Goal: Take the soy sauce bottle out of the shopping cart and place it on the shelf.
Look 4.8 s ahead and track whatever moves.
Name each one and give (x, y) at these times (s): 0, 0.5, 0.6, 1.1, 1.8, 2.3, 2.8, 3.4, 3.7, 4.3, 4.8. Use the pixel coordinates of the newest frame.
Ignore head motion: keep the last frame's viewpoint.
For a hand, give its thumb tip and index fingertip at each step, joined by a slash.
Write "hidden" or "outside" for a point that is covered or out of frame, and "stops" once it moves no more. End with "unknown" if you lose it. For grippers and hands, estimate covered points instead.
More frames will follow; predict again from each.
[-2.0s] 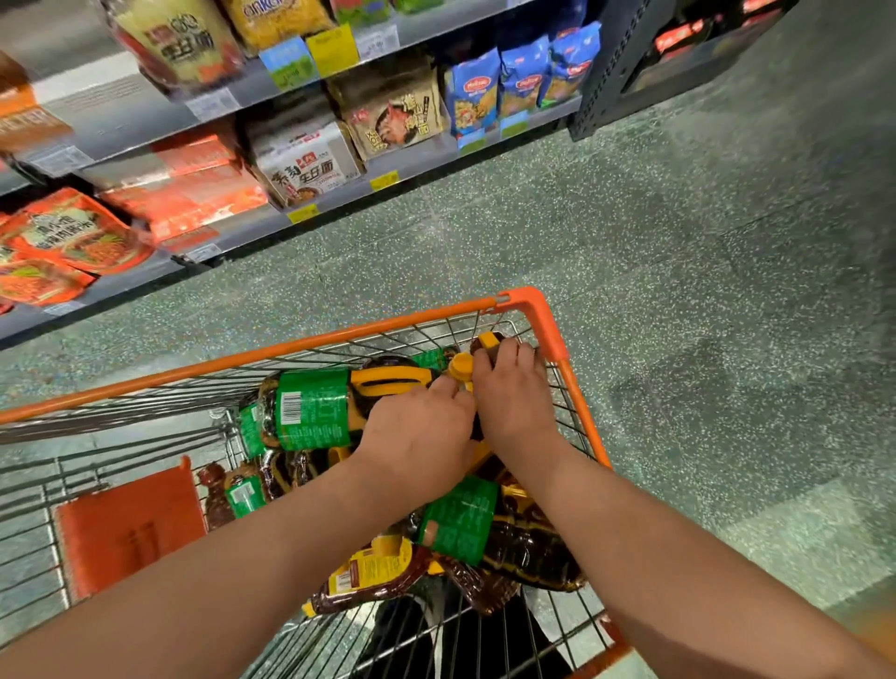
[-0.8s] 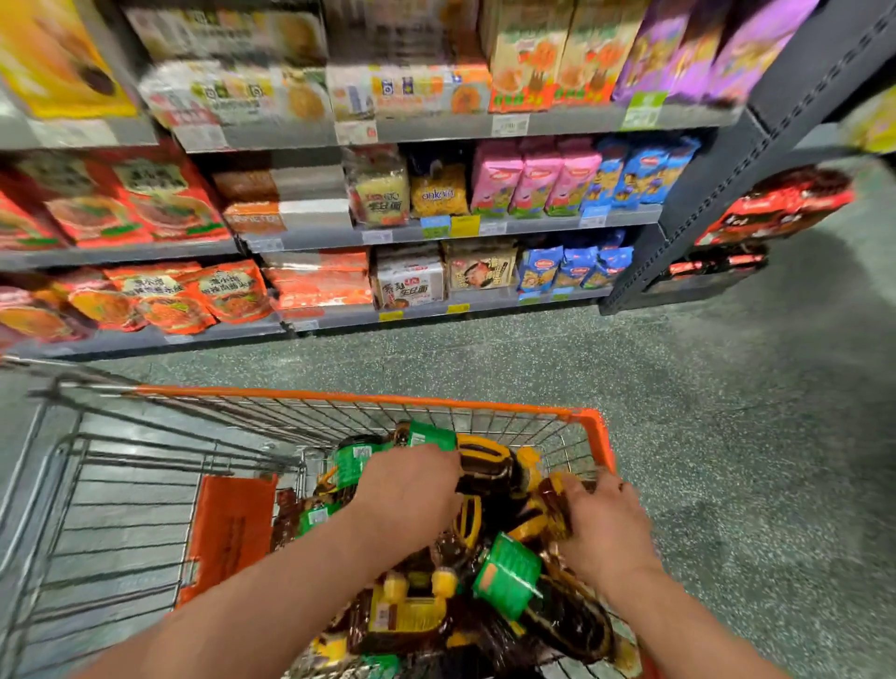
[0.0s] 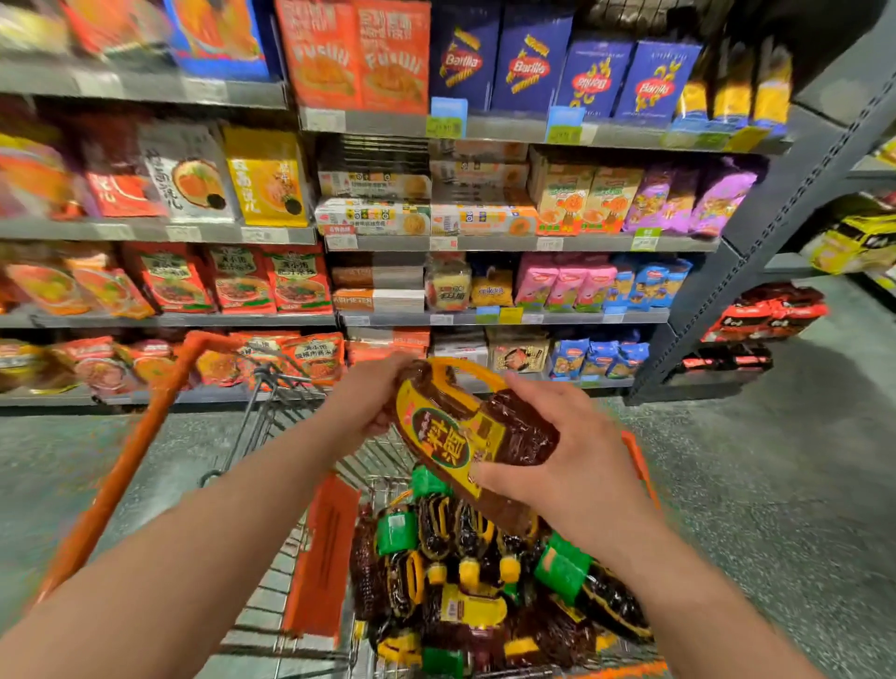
amber cooking wine bottle with yellow label: (469, 437) (265, 520) (210, 578) hidden hidden hidden hidden hidden hidden hidden hidden
left hand: (416, 351)/(411, 385) (291, 362)/(194, 355) (235, 399)/(104, 402) unknown
right hand: (469, 475)/(498, 365) (315, 499)/(328, 484) (295, 505)/(306, 496) outside unknown

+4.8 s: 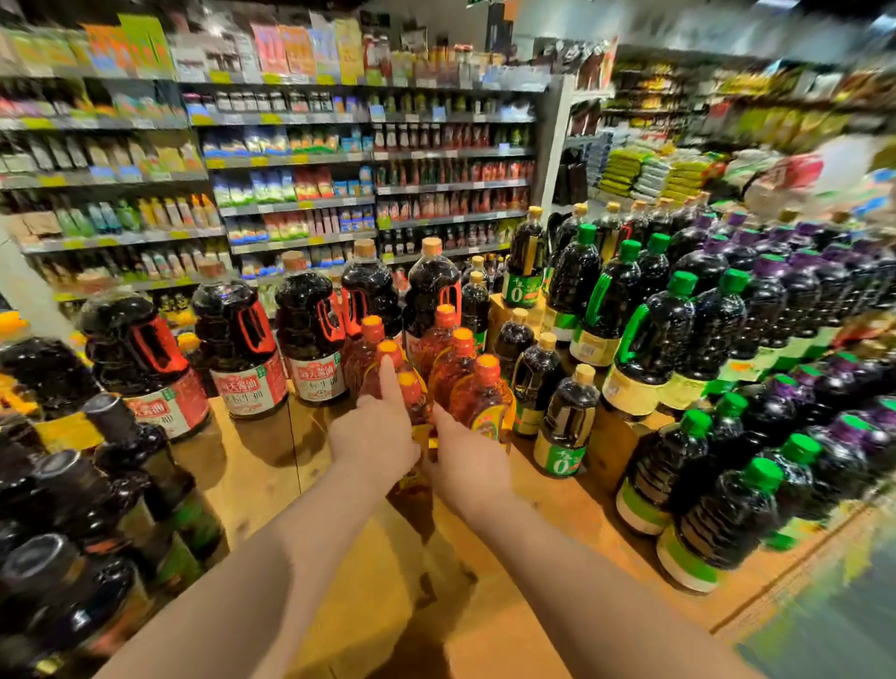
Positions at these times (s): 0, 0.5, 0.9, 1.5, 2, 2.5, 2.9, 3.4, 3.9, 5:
left hand: (414, 437)/(383, 351) outside/(676, 606) unknown
right hand: (430, 446)/(437, 393) outside/(699, 663) unknown

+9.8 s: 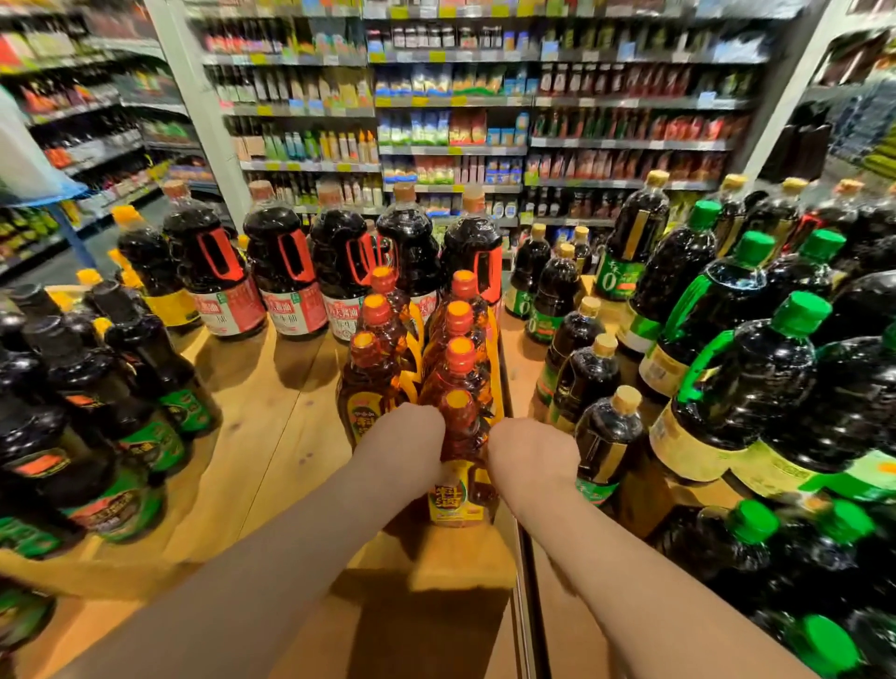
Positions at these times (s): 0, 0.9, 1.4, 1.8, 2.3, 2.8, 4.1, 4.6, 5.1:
amber cooking wine bottle with yellow label: (459, 473) (448, 475) (415, 484) stops
left hand: (447, 465)/(430, 440) (450, 506)/(421, 430) outside unknown
right hand: (525, 446)/(510, 452) (495, 503)/(508, 509) outside unknown

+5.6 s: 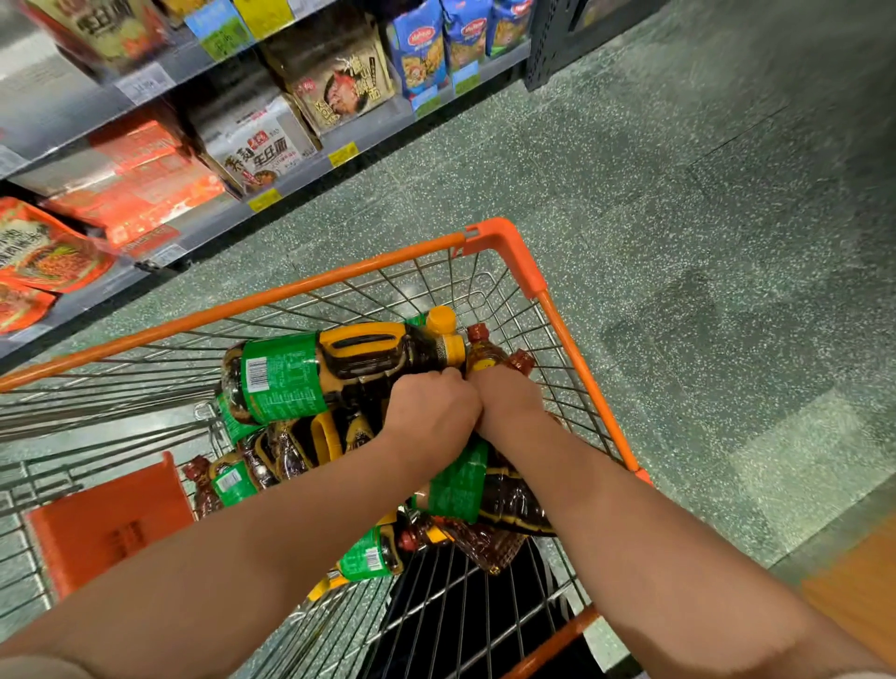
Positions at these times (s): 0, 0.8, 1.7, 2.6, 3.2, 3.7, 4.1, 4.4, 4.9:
amber cooking wine bottle with yellow label: (497, 392) (469, 425) hidden hidden hidden hidden hidden hidden hidden
left hand: (447, 397)/(451, 397) (497, 376)/(460, 358) unknown
right hand: (478, 394)/(474, 398) (472, 431)/(474, 435) unknown

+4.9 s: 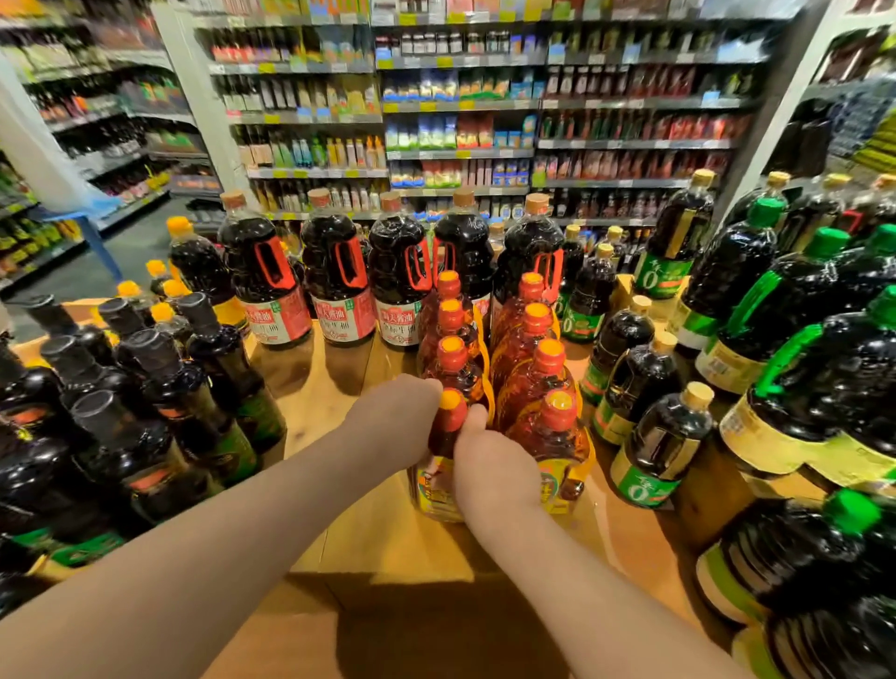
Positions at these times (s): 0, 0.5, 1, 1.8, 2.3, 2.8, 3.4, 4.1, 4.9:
left hand: (423, 449)/(425, 410) (429, 437)/(431, 403) (444, 464)/(430, 423) unknown

